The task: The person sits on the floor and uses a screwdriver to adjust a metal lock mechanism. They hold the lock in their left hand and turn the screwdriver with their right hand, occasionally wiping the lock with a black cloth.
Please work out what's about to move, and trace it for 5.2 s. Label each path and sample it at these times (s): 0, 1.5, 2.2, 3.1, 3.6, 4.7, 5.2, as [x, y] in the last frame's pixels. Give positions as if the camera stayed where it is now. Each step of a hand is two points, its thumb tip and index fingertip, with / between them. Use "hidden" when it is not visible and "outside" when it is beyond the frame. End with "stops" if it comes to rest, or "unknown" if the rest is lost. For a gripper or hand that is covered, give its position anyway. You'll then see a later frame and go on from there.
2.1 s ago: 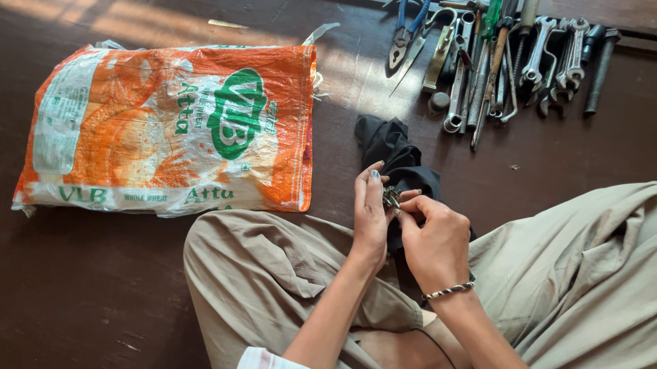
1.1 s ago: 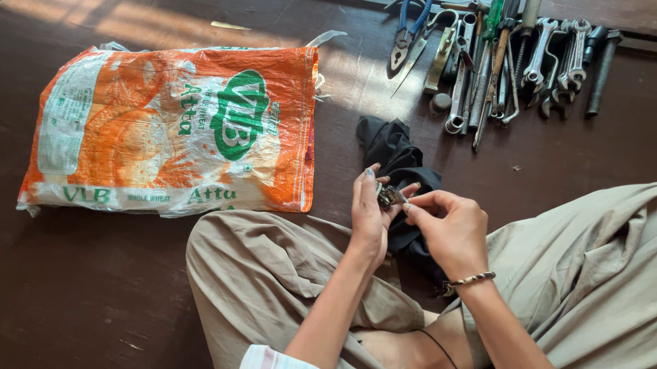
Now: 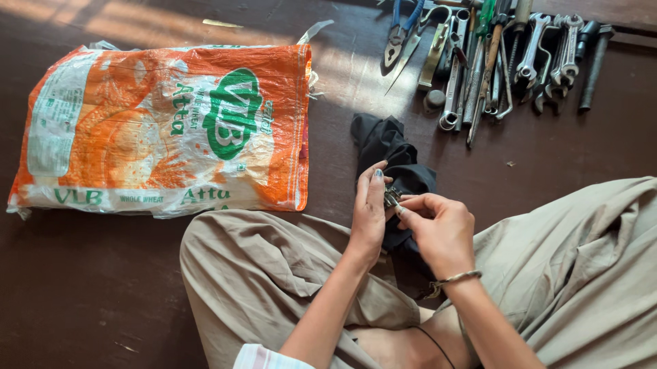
small metal lock mechanism: [391, 199] [378, 192] [382, 193] stops
long screwdriver with pale pink handle: [399, 208] [480, 260] [479, 249] [480, 247] [478, 248] [475, 251] [469, 267]
left hand: [374, 176]/[385, 166] [354, 171]/[369, 162] [362, 168]/[369, 162] [360, 170]/[371, 165] [357, 171]/[371, 165] [356, 169]/[371, 162] [363, 169]/[379, 159]

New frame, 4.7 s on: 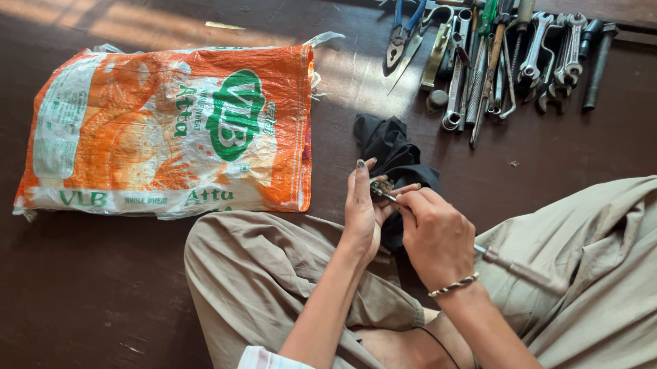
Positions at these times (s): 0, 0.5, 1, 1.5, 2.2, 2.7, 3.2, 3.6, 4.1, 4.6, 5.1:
long screwdriver with pale pink handle: [477, 249] [471, 266] [472, 268] [469, 280] [404, 192] [461, 269] [397, 201] [405, 189] [458, 268] [465, 263] [471, 264]
left hand: [357, 167]/[371, 160] [363, 168]/[380, 157] [364, 168]/[374, 156] [379, 177]/[382, 165] [357, 170]/[370, 159] [361, 169]/[374, 158] [372, 174]/[382, 162] [367, 172]/[379, 159] [365, 172]/[379, 156] [370, 177]/[386, 165] [356, 172]/[382, 165]

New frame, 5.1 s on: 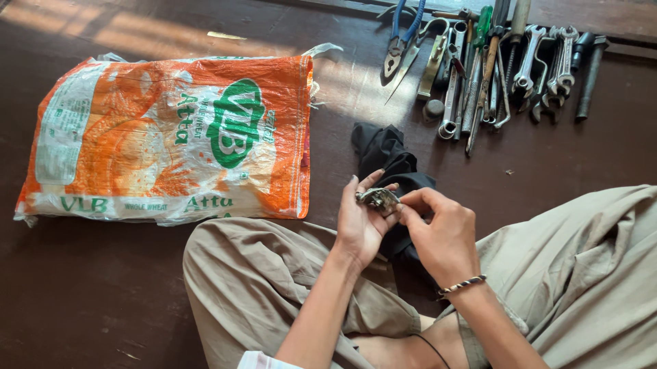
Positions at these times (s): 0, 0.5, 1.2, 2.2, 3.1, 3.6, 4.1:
small metal lock mechanism: [379, 200] [364, 177] [367, 202] [324, 222] [324, 222] hidden hidden
long screwdriver with pale pink handle: [465, 269] [418, 211] [440, 203] [433, 215] [442, 248] [431, 166] [426, 200]
black cloth: [404, 182] [404, 182] [404, 182] [408, 206] [396, 203] [396, 203] [388, 220]
left hand: [354, 178]/[379, 172] [368, 170]/[354, 149] [290, 161]/[343, 139] [405, 188]/[393, 178] [385, 180]/[374, 169] [295, 151]/[333, 133] [287, 153]/[336, 133]
right hand: [403, 206]/[404, 199] [423, 213]/[425, 202] [451, 210]/[447, 203] [436, 222]/[440, 206] [434, 226]/[427, 216] [438, 171]/[440, 165] [366, 156]/[370, 136]

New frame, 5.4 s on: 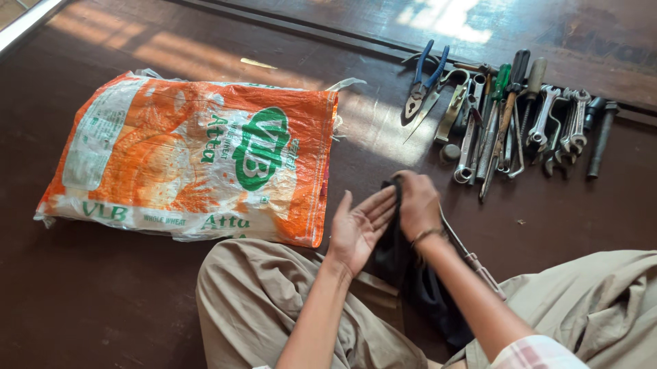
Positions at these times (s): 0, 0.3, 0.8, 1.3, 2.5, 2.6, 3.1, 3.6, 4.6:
small metal lock mechanism: hidden hidden [355, 253] [352, 254] [380, 230] [384, 230] [426, 228] [412, 225] [416, 228]
long screwdriver with pale pink handle: [462, 249] [462, 249] [462, 249] [472, 252] [440, 203] stops
black cloth: [403, 258] [400, 256] [418, 246] [418, 246] [418, 246] [418, 246] [398, 192] [395, 192] [390, 191]
left hand: [349, 189]/[390, 187] [332, 185]/[366, 176] [355, 243]/[349, 217] [356, 242]/[353, 235] [372, 221]/[369, 225] [375, 220]/[371, 224] [402, 242]/[379, 230] [367, 225]/[379, 222] [363, 213]/[371, 221]
right hand: [409, 174]/[403, 168] [377, 213]/[363, 194] [454, 197]/[460, 174] [447, 247]/[457, 236] [423, 231]/[428, 225] [407, 240]/[414, 221] [444, 229]/[439, 221] [434, 224]/[426, 218] [434, 223]/[431, 211]

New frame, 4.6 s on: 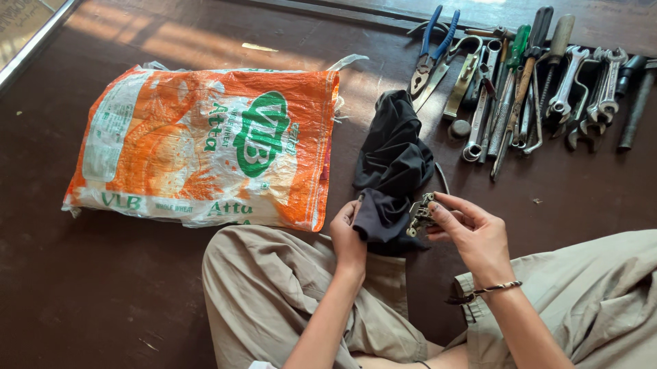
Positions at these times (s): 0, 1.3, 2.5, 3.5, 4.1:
small metal lock mechanism: [421, 214] [398, 214] [404, 212] [393, 209] [392, 208]
long screwdriver with pale pink handle: [445, 182] [455, 206] [492, 201] [488, 233] [471, 261]
left hand: [361, 200]/[371, 208] [365, 213]/[352, 204] [401, 227]/[399, 192] [400, 221]/[384, 194] [398, 219]/[380, 194]
right hand: [436, 209]/[435, 196] [443, 220]/[447, 201] [473, 192]/[463, 183] [429, 221]/[427, 214] [427, 227]/[426, 231]

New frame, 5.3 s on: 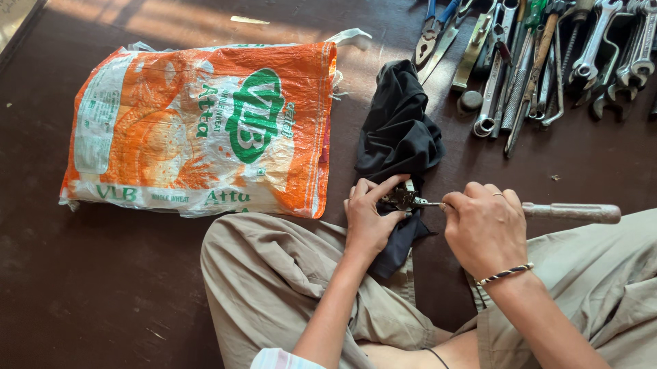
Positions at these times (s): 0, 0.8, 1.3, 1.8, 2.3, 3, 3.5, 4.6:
long screwdriver with pale pink handle: [516, 208] [511, 215] [521, 204] [522, 209] [532, 213] [526, 211] [529, 228] [513, 256]
right hand: [445, 206]/[445, 204] [437, 212]/[438, 210] [451, 200]/[451, 198] [453, 202]/[452, 200] [458, 206]/[458, 203] [456, 204]/[454, 203] [459, 213]/[457, 212] [456, 231]/[453, 230]

